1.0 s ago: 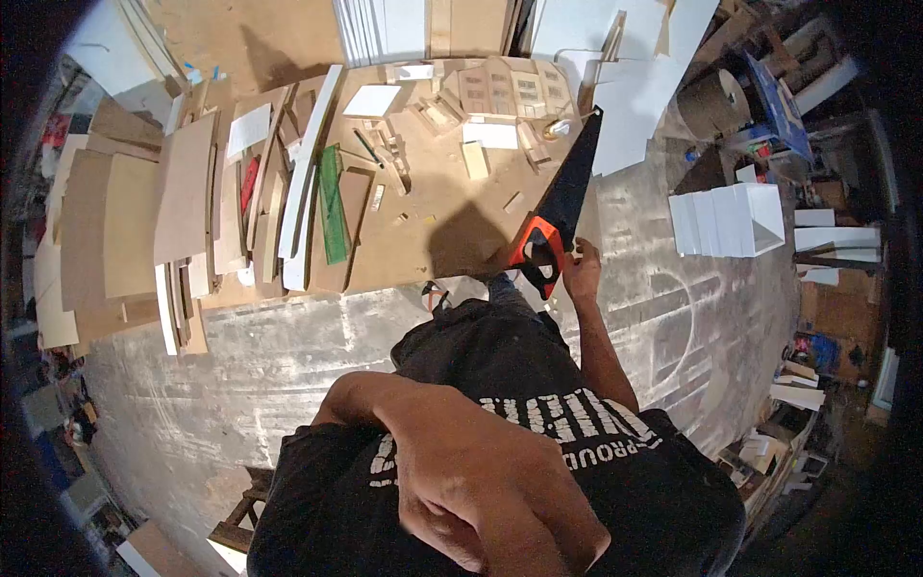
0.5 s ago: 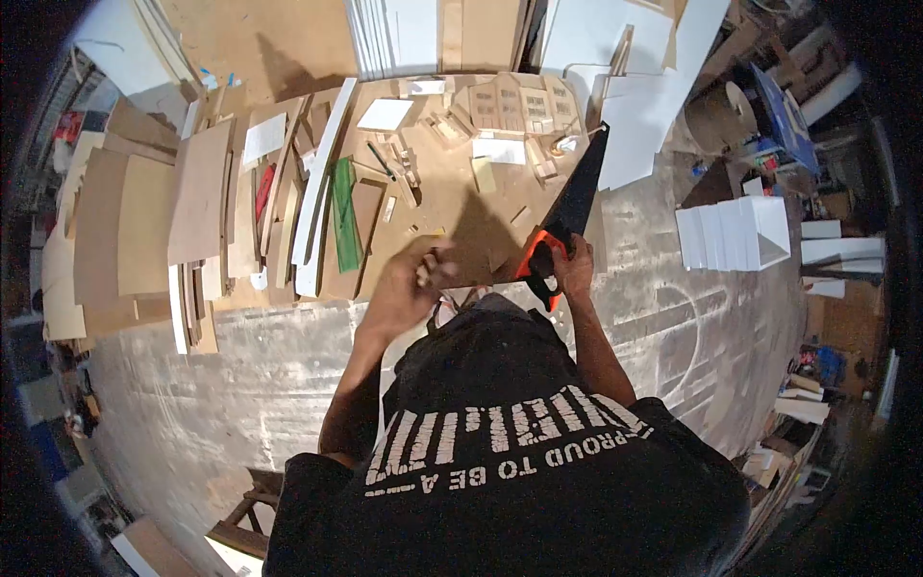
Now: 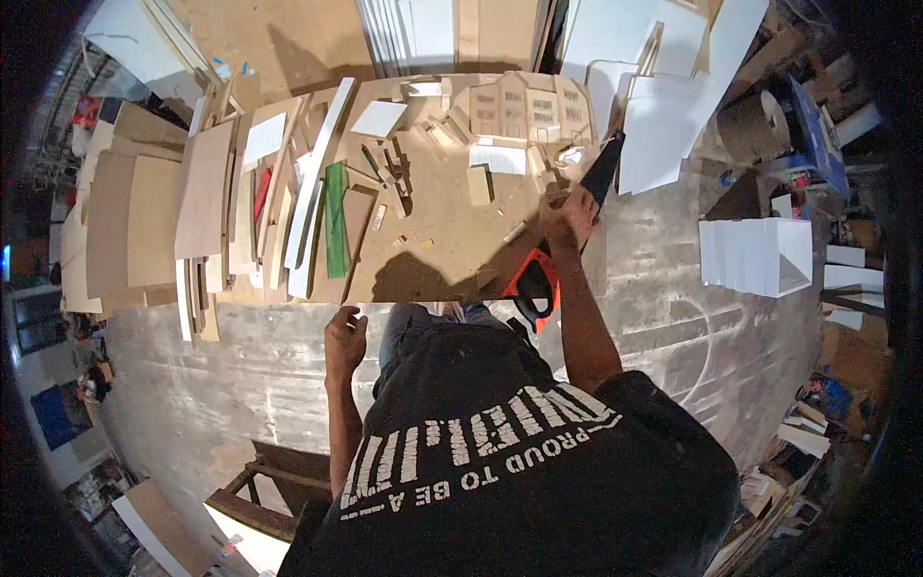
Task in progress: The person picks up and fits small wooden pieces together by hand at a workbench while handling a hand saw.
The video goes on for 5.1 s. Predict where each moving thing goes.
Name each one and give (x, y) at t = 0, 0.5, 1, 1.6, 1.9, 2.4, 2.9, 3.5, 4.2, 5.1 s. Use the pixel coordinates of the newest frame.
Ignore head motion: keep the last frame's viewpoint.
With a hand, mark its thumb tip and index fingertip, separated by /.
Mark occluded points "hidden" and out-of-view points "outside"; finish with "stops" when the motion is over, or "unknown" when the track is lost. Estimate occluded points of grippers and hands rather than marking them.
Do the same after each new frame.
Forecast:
long wooden block piece: (541, 167) (539, 171) (518, 200) (513, 193) (510, 189) (508, 188) (515, 192) stops
left hand: (364, 318)/(357, 312) (348, 294)/(342, 279) (355, 288)/(349, 269) (366, 298)/(360, 276) (364, 295)/(358, 274) (366, 298)/(363, 279) (397, 261)/(401, 251) (406, 255)/(404, 250) (410, 263)/(408, 244) (438, 253)/(446, 241)
right hand: (547, 198)/(575, 187) (533, 196)/(554, 171) (532, 219)/(536, 182) (531, 212)/(529, 184) (517, 203)/(516, 178) (522, 199)/(527, 176) (572, 289)/(576, 290) (540, 309)/(541, 304) (508, 253)/(512, 232) (504, 259)/(515, 235)

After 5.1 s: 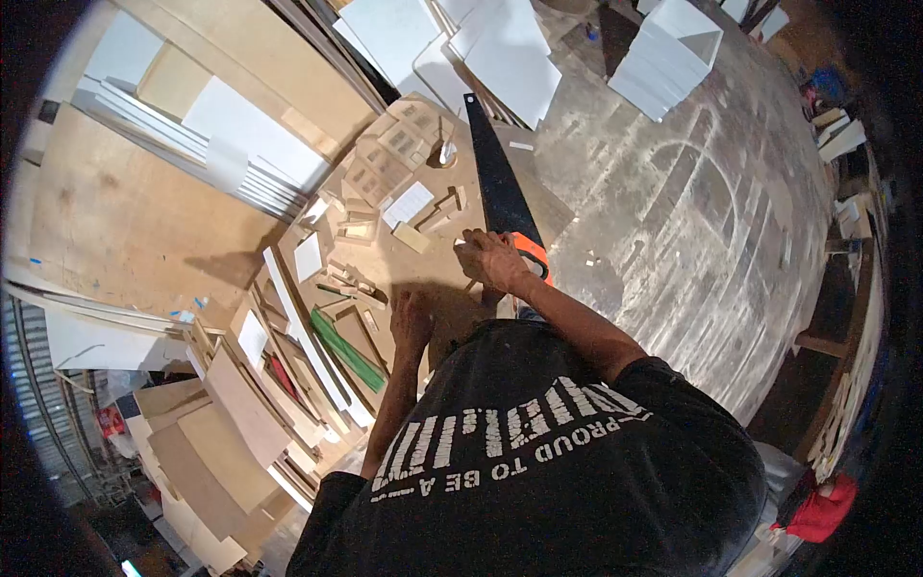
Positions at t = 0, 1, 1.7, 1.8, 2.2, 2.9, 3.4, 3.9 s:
small flat wooden strip: (461, 242) (440, 254) (462, 200) (457, 199) stops
small slotted wooden strip: (371, 322) (371, 322) (371, 322) (371, 322) (368, 319) (418, 298) (481, 202) (463, 211)
left hand: (426, 309)/(423, 295) (427, 340)/(417, 326) (389, 367)/(383, 361) (391, 362)/(385, 355) (377, 328)/(365, 313) (413, 307)/(416, 302) (403, 327)/(405, 322) (403, 334)/(405, 330)
right hand: (471, 269)/(461, 245) (458, 258)/(449, 244) (481, 206)/(487, 201) (472, 199)/(476, 191) (472, 203)/(477, 199) (421, 296)/(418, 290) (475, 202)/(477, 190) (467, 217)/(450, 182)

